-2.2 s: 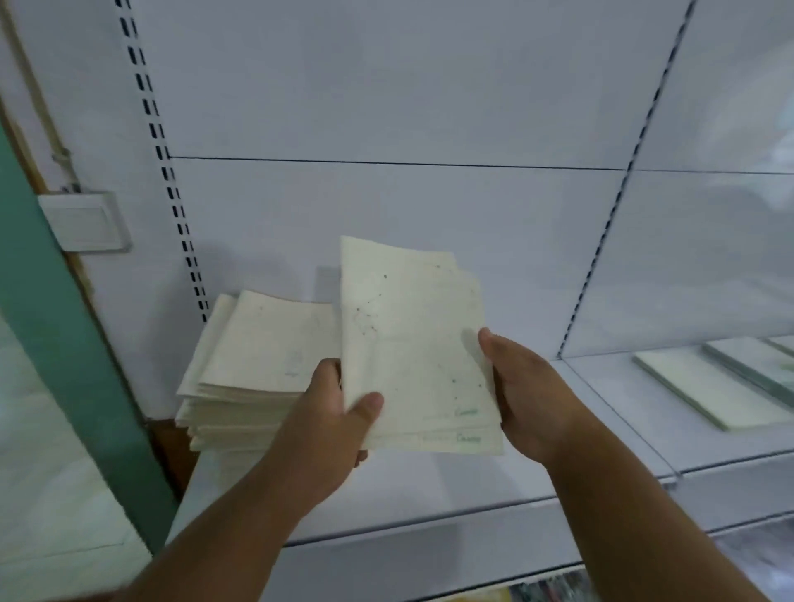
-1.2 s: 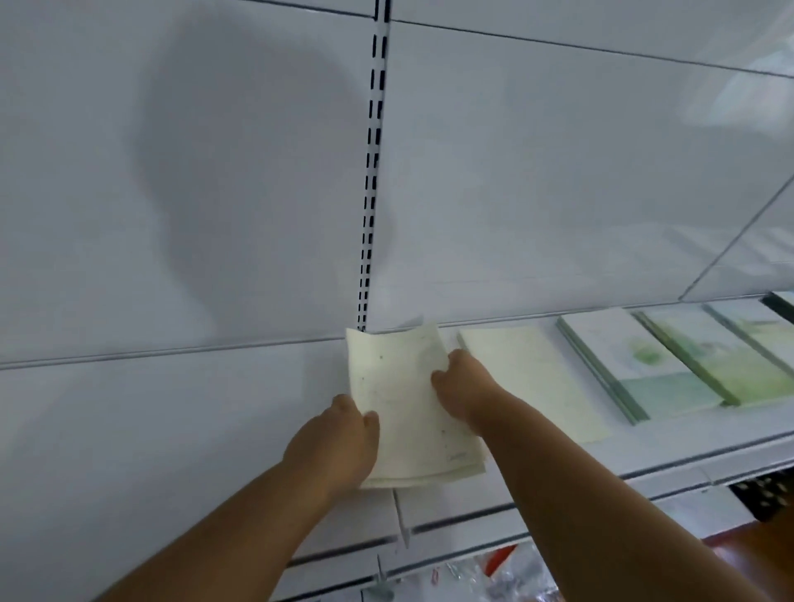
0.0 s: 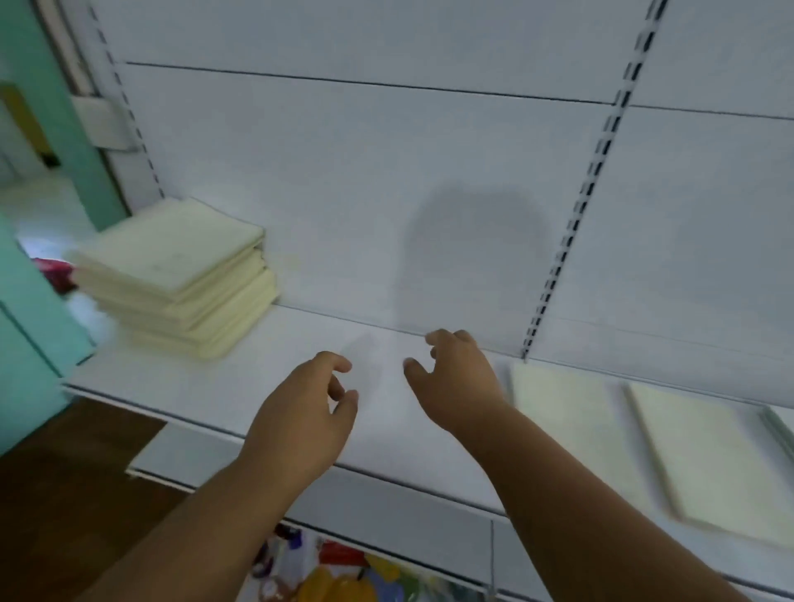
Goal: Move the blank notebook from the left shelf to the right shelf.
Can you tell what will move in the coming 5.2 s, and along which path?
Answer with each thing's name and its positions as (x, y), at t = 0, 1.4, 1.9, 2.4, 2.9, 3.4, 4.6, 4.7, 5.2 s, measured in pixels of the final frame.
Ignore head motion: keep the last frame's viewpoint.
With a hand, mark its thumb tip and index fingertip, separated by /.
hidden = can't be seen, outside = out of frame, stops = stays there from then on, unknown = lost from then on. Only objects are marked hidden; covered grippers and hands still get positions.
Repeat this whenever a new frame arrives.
cream notebooks with blue constellations: (167, 242) (137, 229) (113, 212) (194, 276) (439, 401) (437, 399) (445, 396) stops
cream notebooks with pink constellations: hidden hidden hidden (214, 259) (214, 259) (214, 259) (198, 258) (162, 241) (121, 208)
left hand: (356, 386)/(351, 362) (73, 230)/(94, 232) (37, 215)/(45, 213) (134, 268)/(143, 268) (397, 399)/(390, 406) (408, 396)/(380, 387) (31, 222)/(43, 226) (36, 221)/(65, 231) outside
right hand: (406, 354)/(425, 335) (191, 238)/(190, 256) (210, 261)/(216, 270) (225, 241)/(220, 260) (465, 367)/(483, 377) (461, 365)/(493, 357) (193, 246)/(188, 263) (152, 215)/(143, 232) (155, 277)/(169, 289)

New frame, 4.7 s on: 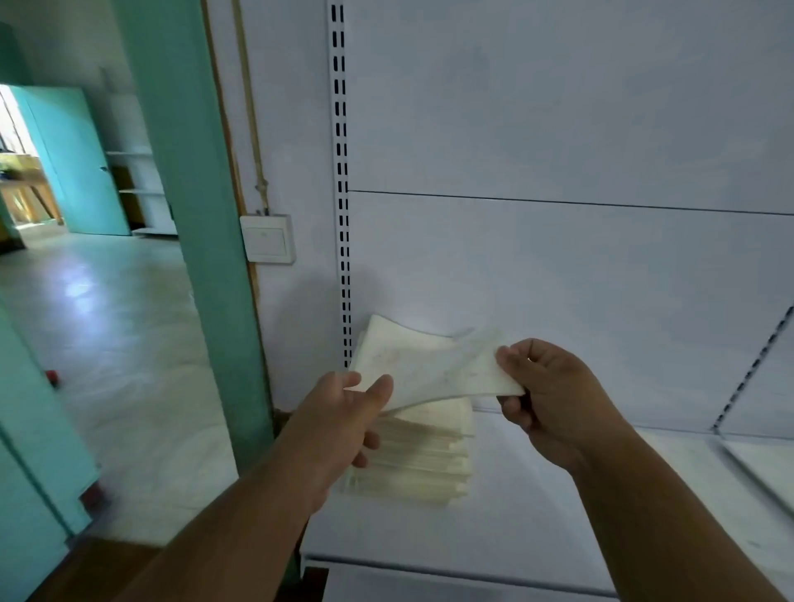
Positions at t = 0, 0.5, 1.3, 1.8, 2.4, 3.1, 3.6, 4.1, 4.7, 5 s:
cream notebooks with pink constellations: (440, 370) (378, 337) (496, 358) (590, 459) (552, 486) stops
cream notebooks with faint pattern: hidden hidden hidden (401, 379) (401, 379) (442, 363) (357, 333) (401, 339) outside outside
left hand: (385, 375)/(370, 376) (325, 366)/(313, 327) (436, 374)/(436, 345) (551, 456)/(538, 443) (559, 446)/(539, 430) (371, 369)/(356, 351) (316, 339)/(310, 332) (362, 346)/(360, 333) (761, 504)/(762, 476) outside
right hand: (499, 353)/(503, 374) (430, 409)/(455, 423) (565, 400)/(549, 352) (602, 413)/(608, 423) (549, 411)/(572, 422) (481, 364)/(486, 378) (431, 399)/(461, 419) (487, 353)/(455, 374) outside outside

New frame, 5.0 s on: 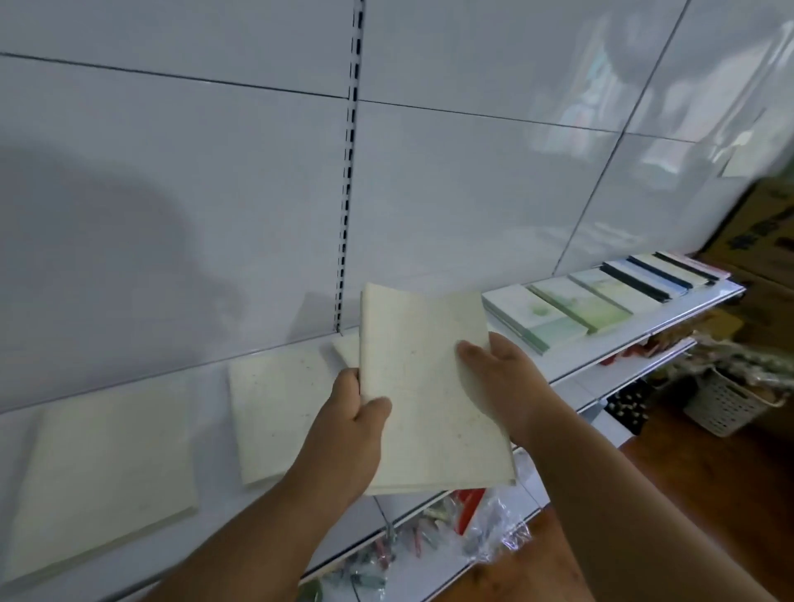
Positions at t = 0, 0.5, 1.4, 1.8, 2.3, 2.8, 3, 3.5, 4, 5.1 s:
cream notebooks with faint pattern: (432, 391) (493, 340) (472, 333) stops
cream notebooks with green lettering: outside outside outside outside outside outside outside outside outside (396, 373)
left hand: (384, 395)/(382, 382) (470, 344)/(463, 349) (412, 350)/(402, 348) unknown
right hand: (458, 345)/(450, 358) (510, 312)/(520, 319) (407, 311)/(418, 314) outside/(11, 543) outside outside outside outside outside (409, 339)/(416, 337)

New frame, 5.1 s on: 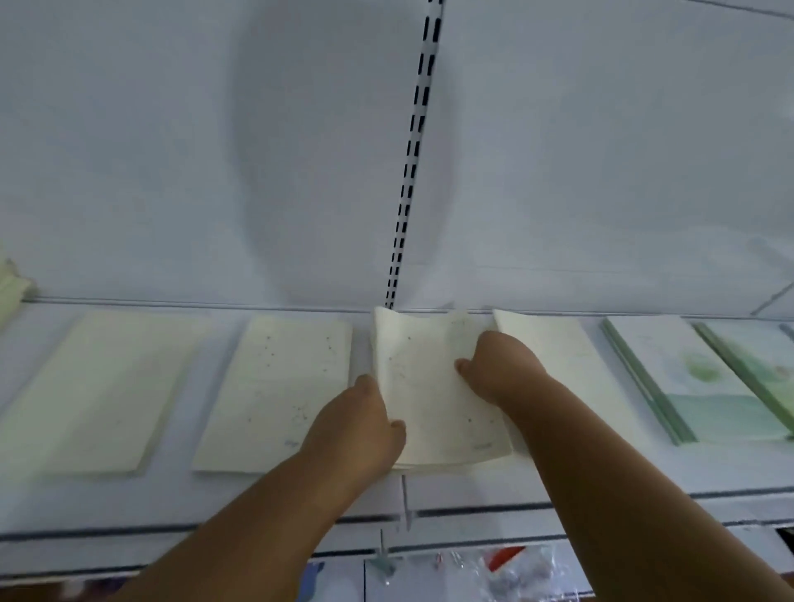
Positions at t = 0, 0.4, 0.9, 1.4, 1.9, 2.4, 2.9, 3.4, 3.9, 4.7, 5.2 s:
cream notebooks with green lettering: (437, 389) (432, 368) stops
cream notebooks with blue constellations: outside outside outside outside outside outside outside (40, 386) (307, 389) (309, 380) (309, 380)
left hand: (401, 412)/(377, 403) (340, 382)/(312, 374) unknown
right hand: (462, 354)/(477, 352) (377, 320)/(405, 331) outside outside outside outside outside outside/(44, 373) (341, 351)/(343, 348) outside outside

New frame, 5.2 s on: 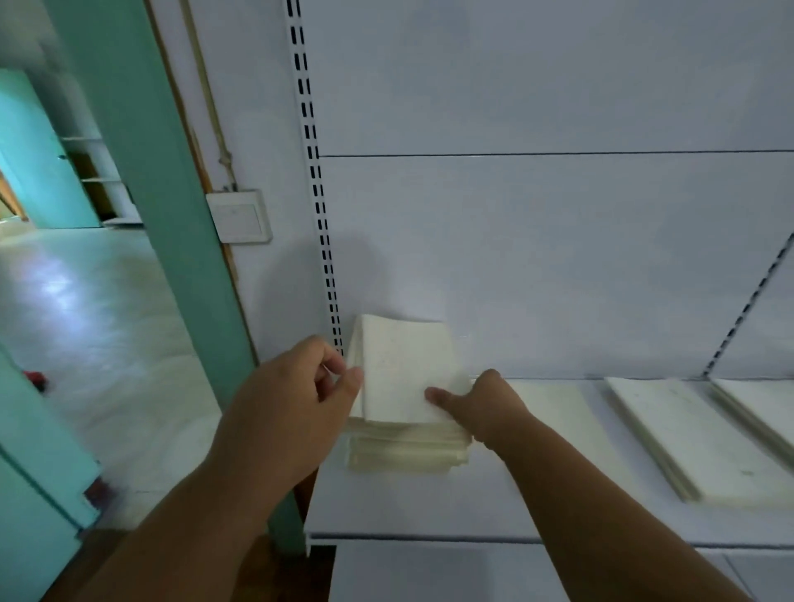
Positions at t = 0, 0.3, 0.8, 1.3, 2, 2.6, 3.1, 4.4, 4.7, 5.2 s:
cream notebooks with pink constellations: (407, 370) (424, 343) (368, 330) (424, 333) (554, 439) (569, 422) stops
cream notebooks with faint pattern: hidden hidden hidden hidden (425, 365) (425, 365) (414, 379) (393, 328) (523, 379) outside
left hand: (360, 363)/(345, 375) (357, 370)/(338, 361) (325, 364)/(316, 344) (384, 365)/(381, 364) (544, 443)/(514, 448) (482, 403)/(467, 411) (347, 378)/(331, 378) (346, 359)/(352, 357) (474, 402)/(470, 384) outside
right hand: (424, 388)/(471, 398) (484, 340)/(479, 361) (440, 383)/(460, 392) (497, 324)/(459, 346) (575, 407)/(583, 406) (473, 377)/(510, 414) (473, 392)/(482, 410) (481, 361)/(458, 376) (588, 358)/(561, 378) outside

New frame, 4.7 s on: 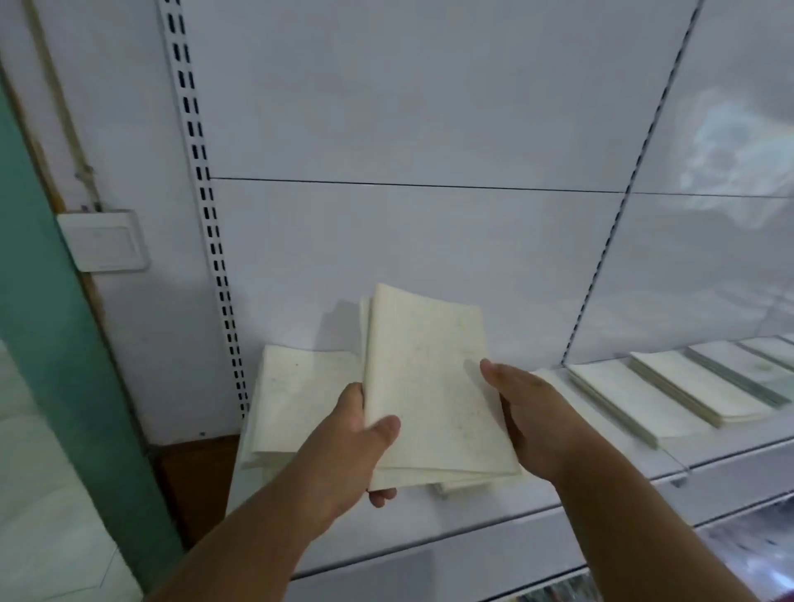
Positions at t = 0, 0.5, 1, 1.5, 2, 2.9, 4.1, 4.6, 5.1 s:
cream notebooks with faint pattern: (434, 385) (672, 394) (744, 381) (692, 393) (687, 380) stops
cream notebooks with green lettering: (301, 397) (301, 397) (301, 397) (301, 397) (301, 397) (313, 394) (267, 356) (362, 366) (555, 401)
left hand: (394, 413)/(389, 396) (651, 398)/(644, 384) (743, 380)/(726, 364) (710, 391)/(688, 389) (649, 387)/(650, 389) (298, 422)/(303, 428) (205, 394)/(198, 384) (312, 379)/(309, 367) (528, 405)/(515, 419)
right hand: (484, 360)/(465, 379) (702, 380)/(690, 383) (769, 367)/(768, 371) (704, 368)/(709, 366) (644, 361)/(659, 369) (332, 414)/(370, 413) (360, 417)/(388, 412) (426, 339)/(382, 367) (581, 369)/(579, 380)

